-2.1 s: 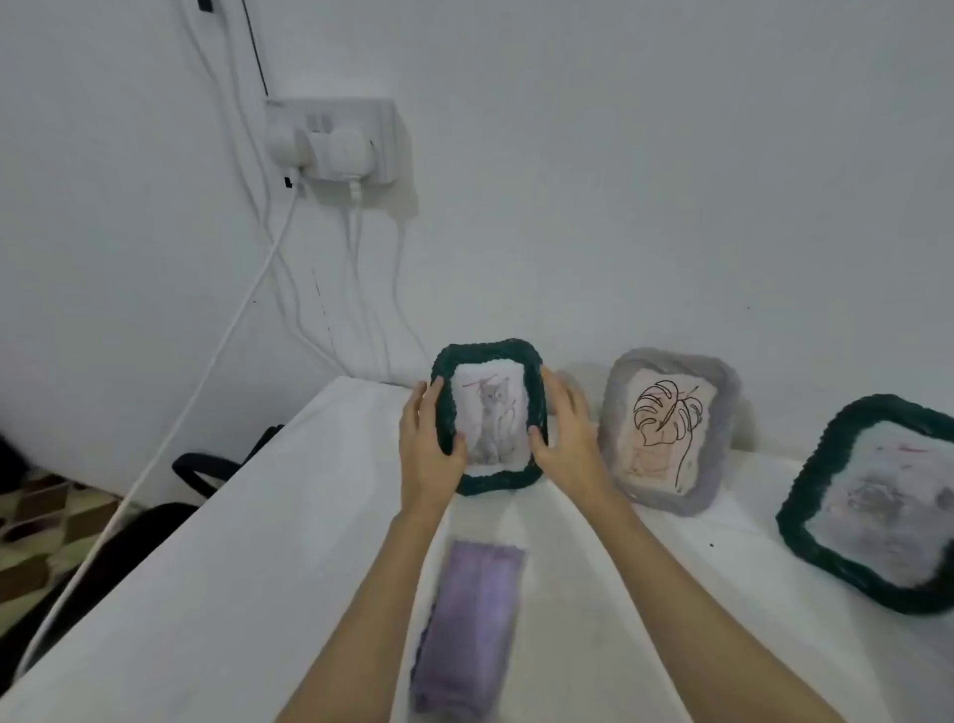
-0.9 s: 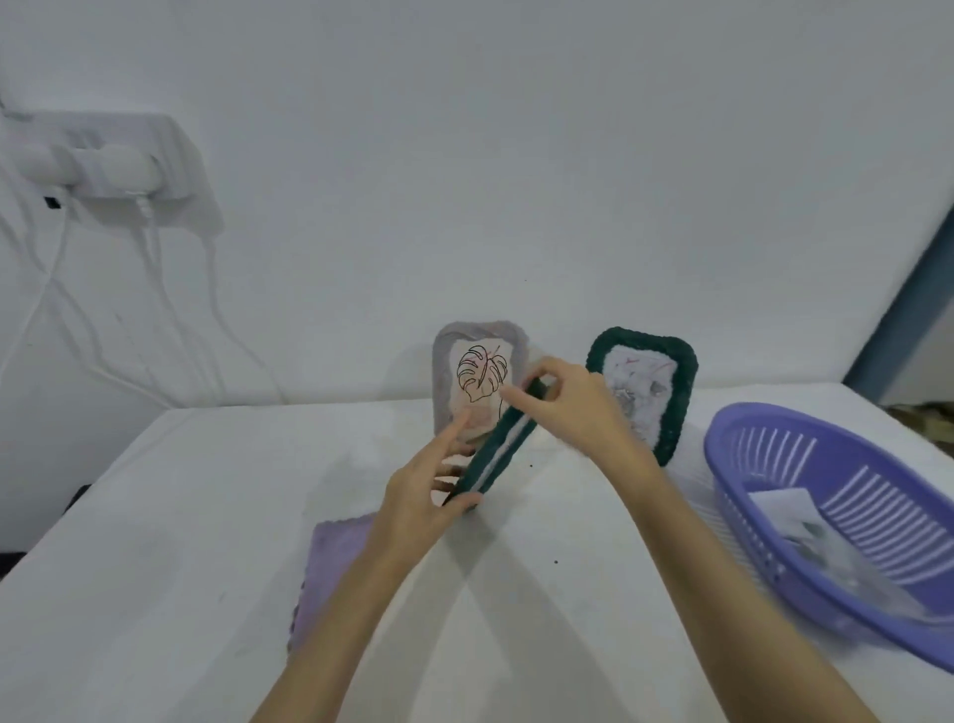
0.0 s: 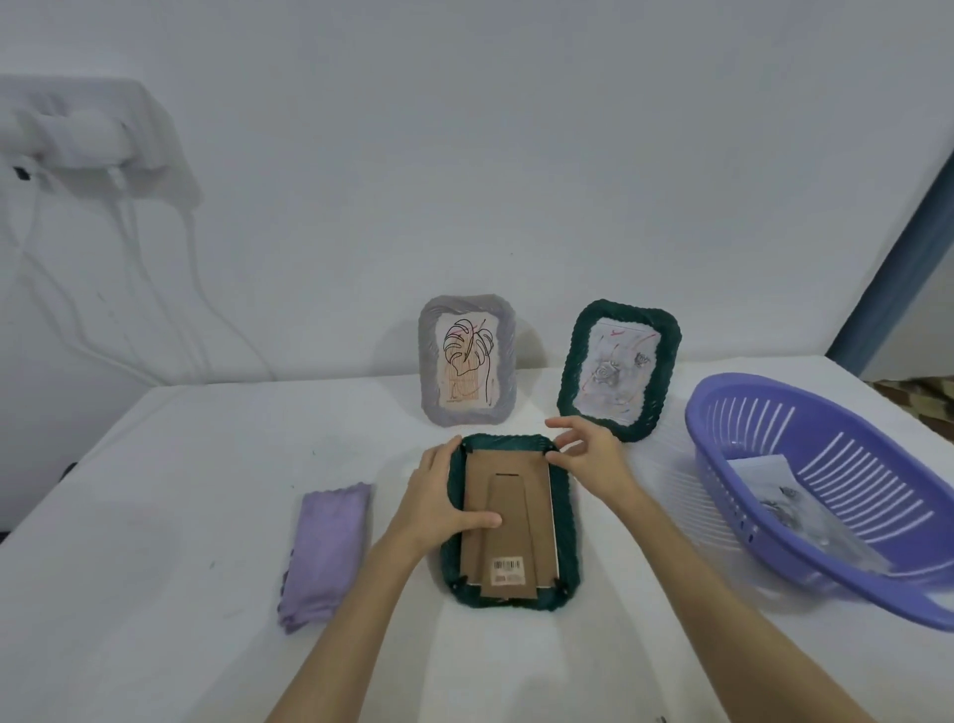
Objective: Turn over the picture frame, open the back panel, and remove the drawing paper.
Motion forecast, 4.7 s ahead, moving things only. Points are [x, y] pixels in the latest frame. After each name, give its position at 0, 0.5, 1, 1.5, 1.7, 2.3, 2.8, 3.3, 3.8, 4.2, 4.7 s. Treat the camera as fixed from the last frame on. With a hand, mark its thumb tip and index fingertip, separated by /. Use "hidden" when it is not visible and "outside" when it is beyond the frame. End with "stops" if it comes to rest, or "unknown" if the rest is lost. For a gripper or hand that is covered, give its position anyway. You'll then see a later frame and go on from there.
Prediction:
green woven picture frame: [510, 520] [497, 539] [496, 539] [496, 538] [495, 540] [494, 536] [495, 538] [496, 541] [502, 540] stops
brown cardboard back panel: [508, 519] [495, 540] [495, 540] [495, 537] [493, 538] [494, 533] [494, 536] [495, 527] [473, 517] [390, 534] [396, 541]
left hand: [506, 515]/[460, 432] [481, 534]/[455, 475] [484, 537]/[457, 474] [490, 542]/[456, 474] [496, 620]/[466, 515] [480, 626]/[459, 594] [491, 608]/[470, 573] [495, 582]/[480, 543] [472, 574]/[439, 490] [378, 583]/[365, 507] [397, 578]/[385, 527]
right hand: [547, 457]/[545, 427] [515, 487]/[522, 466] [515, 489]/[518, 469] [516, 508]/[524, 468] [515, 602]/[528, 521] [514, 621]/[542, 589] [513, 601]/[533, 569] [511, 567]/[514, 542] [537, 526]/[543, 498] [557, 520]/[548, 500] [528, 535]/[546, 530]

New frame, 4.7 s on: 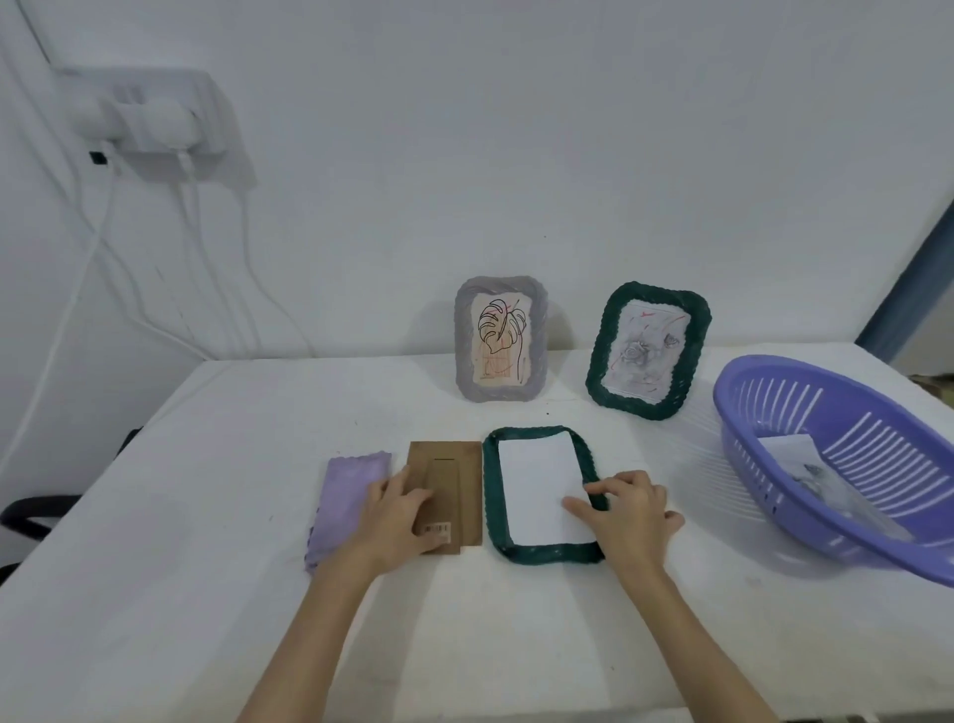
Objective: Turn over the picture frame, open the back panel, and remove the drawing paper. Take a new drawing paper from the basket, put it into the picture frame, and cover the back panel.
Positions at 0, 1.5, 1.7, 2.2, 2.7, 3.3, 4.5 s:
cat drawing paper: [544, 489] [755, 491] stops
rose drawing paper: [829, 487] [829, 487] [829, 487] [829, 487] [836, 478] [837, 389] [546, 477]
purple plastic basket: [844, 465] [884, 453] [891, 449] [861, 458] [874, 458] [866, 453] [866, 453]
left hand: [446, 527]/[433, 482] [745, 499]/[716, 461] [749, 497]/[726, 460] [832, 448]/[770, 398] [852, 474]/[789, 398] [831, 377]/[780, 354] [524, 508]/[517, 462]
right hand: [568, 495]/[585, 492] [815, 448]/[813, 434] [826, 435]/[823, 426] [871, 436]/[873, 420] [852, 503]/[858, 445] [845, 394]/[835, 406] [583, 518]/[576, 478]

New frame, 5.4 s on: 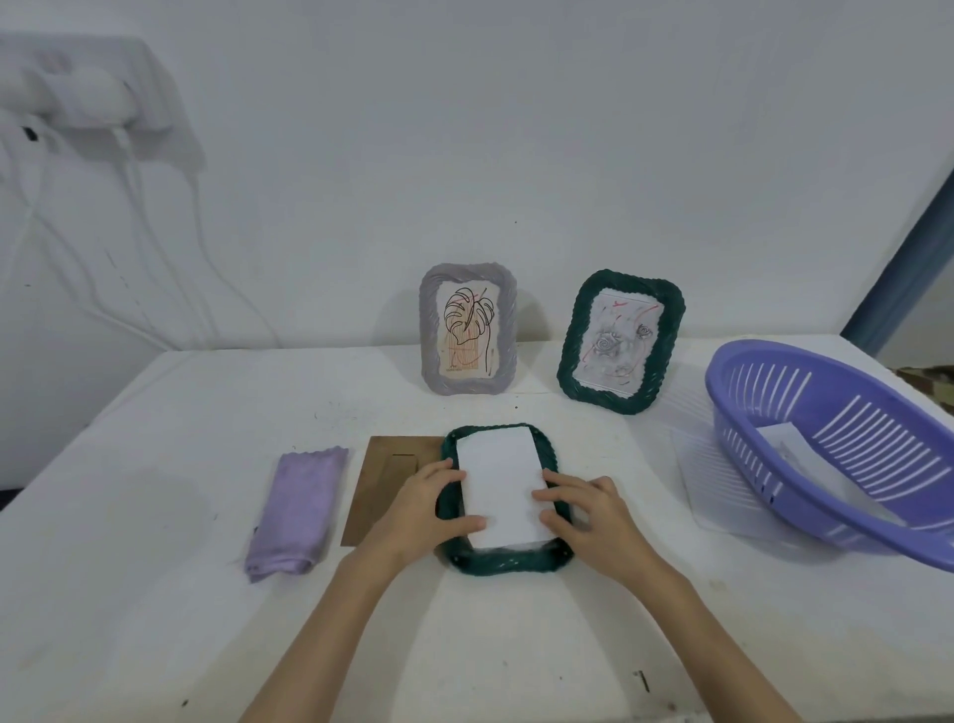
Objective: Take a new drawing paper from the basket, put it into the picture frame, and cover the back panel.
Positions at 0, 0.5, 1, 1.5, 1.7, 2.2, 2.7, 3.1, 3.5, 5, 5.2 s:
brown cardboard back panel: [391, 483] [391, 483] [391, 483] [391, 483] [391, 483] [391, 483] [400, 489] [394, 438] [487, 460] [497, 499] [497, 502]
rose drawing paper: [504, 486] [509, 488] [499, 492] [498, 499] [498, 499] [493, 501] [488, 512] [488, 512] [488, 512] hidden hidden
left hand: [486, 519]/[467, 463] [481, 521]/[473, 459] [471, 530]/[463, 466] [477, 545]/[469, 469] [476, 548]/[468, 469] [473, 545]/[464, 468] [419, 493]/[377, 476] [413, 453]/[370, 429] [453, 463]/[447, 432] [470, 526]/[461, 467] [470, 532]/[462, 479]
right hand: [541, 513]/[529, 491] [552, 511]/[538, 478] [535, 528]/[526, 505] [535, 521]/[529, 493] [531, 525]/[526, 495] [529, 525]/[524, 495] [543, 508]/[543, 483] [537, 475]/[530, 440] [522, 487]/[518, 451] [533, 520]/[528, 475] [532, 521]/[526, 476]

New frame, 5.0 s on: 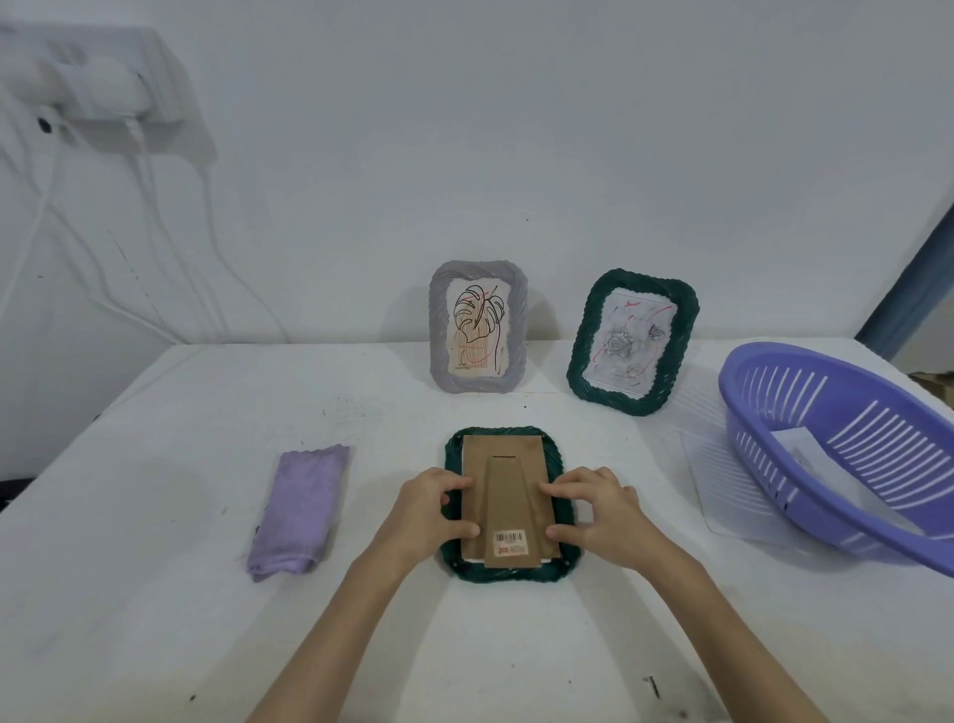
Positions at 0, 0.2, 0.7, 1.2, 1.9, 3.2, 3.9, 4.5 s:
green woven picture frame: [508, 504] [508, 504] [507, 503] [507, 504] [505, 504] [509, 503] [506, 504] [492, 490]
left hand: [477, 526]/[469, 466] [478, 532]/[470, 478] [501, 493]/[482, 447] [501, 498]/[484, 449] [473, 443]/[461, 419] [529, 525]/[511, 471] [530, 527]/[510, 472] [474, 550]/[458, 487]
right hand: [541, 521]/[537, 475] [540, 522]/[535, 477] [532, 486]/[530, 456] [527, 450]/[533, 419] [530, 448]/[539, 416] [554, 566]/[544, 527] [550, 546]/[543, 523] [522, 522]/[511, 497]

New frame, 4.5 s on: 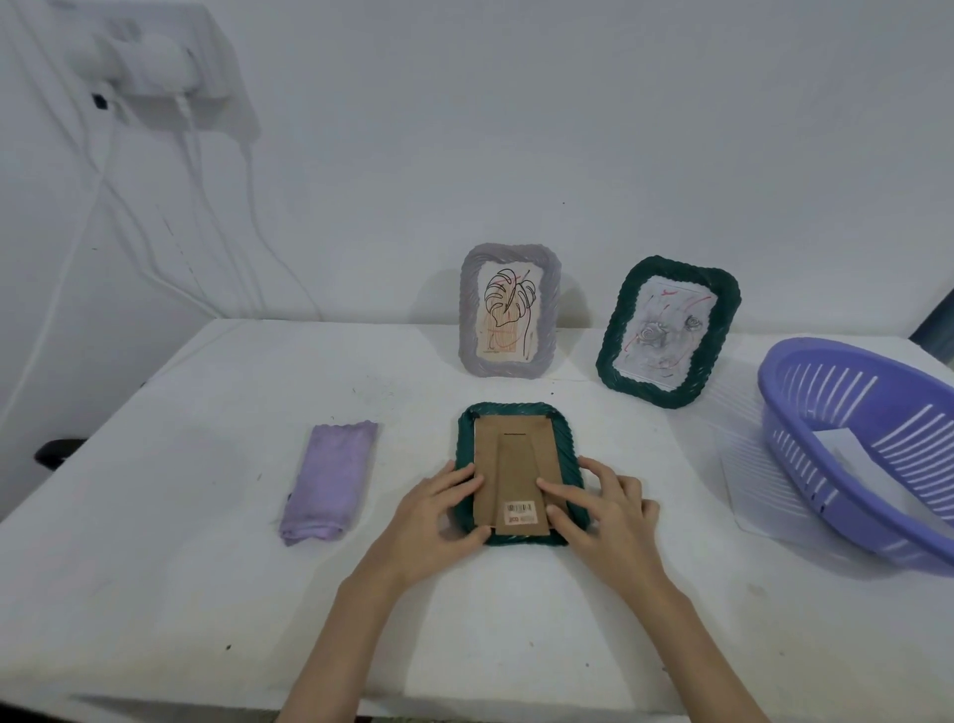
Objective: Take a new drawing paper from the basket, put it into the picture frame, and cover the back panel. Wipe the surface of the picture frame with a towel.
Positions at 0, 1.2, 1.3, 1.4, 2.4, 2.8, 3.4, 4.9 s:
green woven picture frame: [517, 473] [509, 448] [510, 441] [529, 436] [519, 444] [519, 452] [528, 499] [525, 506]
brown cardboard back panel: [516, 474] [512, 447] [513, 441] [532, 436] hidden hidden hidden hidden
rose drawing paper: hidden hidden hidden hidden [519, 441] [519, 448] [526, 492] [516, 499]
folded purple towel: [328, 482] [328, 482] [328, 482] [328, 482] [328, 482] [328, 482] [352, 486] [541, 474]
left hand: [497, 531]/[483, 468] [476, 457]/[468, 405] [491, 436]/[478, 384] [528, 432]/[500, 371] [505, 456]/[467, 377] [496, 441]/[465, 381] [372, 480]/[364, 458] [509, 571]/[470, 437]
right hand: [546, 507]/[536, 482] [565, 467]/[569, 427] [572, 431]/[573, 391] [577, 378]/[572, 345] [558, 420]/[592, 343] [557, 430]/[575, 355] [553, 472]/[566, 421] [524, 503]/[544, 467]

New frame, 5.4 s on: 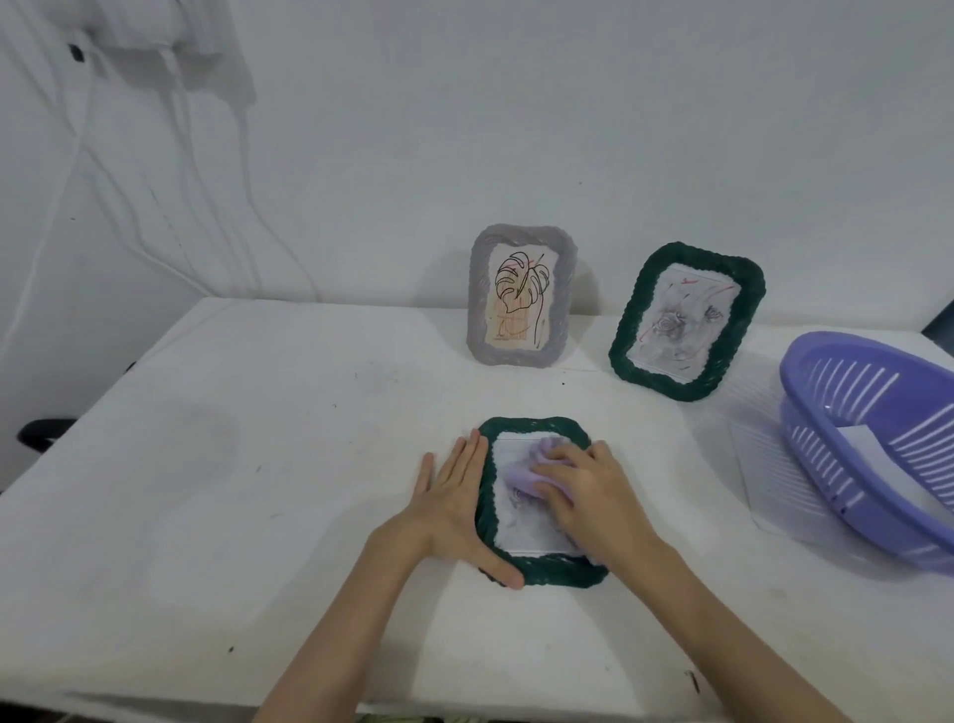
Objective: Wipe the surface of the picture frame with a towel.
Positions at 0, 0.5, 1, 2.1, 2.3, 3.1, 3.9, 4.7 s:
folded purple towel: [540, 470] [543, 467] [528, 496] [584, 524] [562, 544] [531, 480] [600, 508] [433, 484]
left hand: [518, 582]/[481, 434] [522, 580]/[481, 433] [511, 592]/[481, 434] [556, 591]/[482, 443] [562, 585]/[484, 442] [569, 588]/[486, 440] [564, 586]/[482, 445] [418, 462]/[426, 427]
right hand: [540, 484]/[530, 468] [549, 474]/[541, 464] [529, 515]/[521, 516] [574, 523]/[563, 512] [550, 552]/[539, 540] [518, 516]/[500, 498] [595, 478]/[604, 485] [523, 448]/[522, 423]

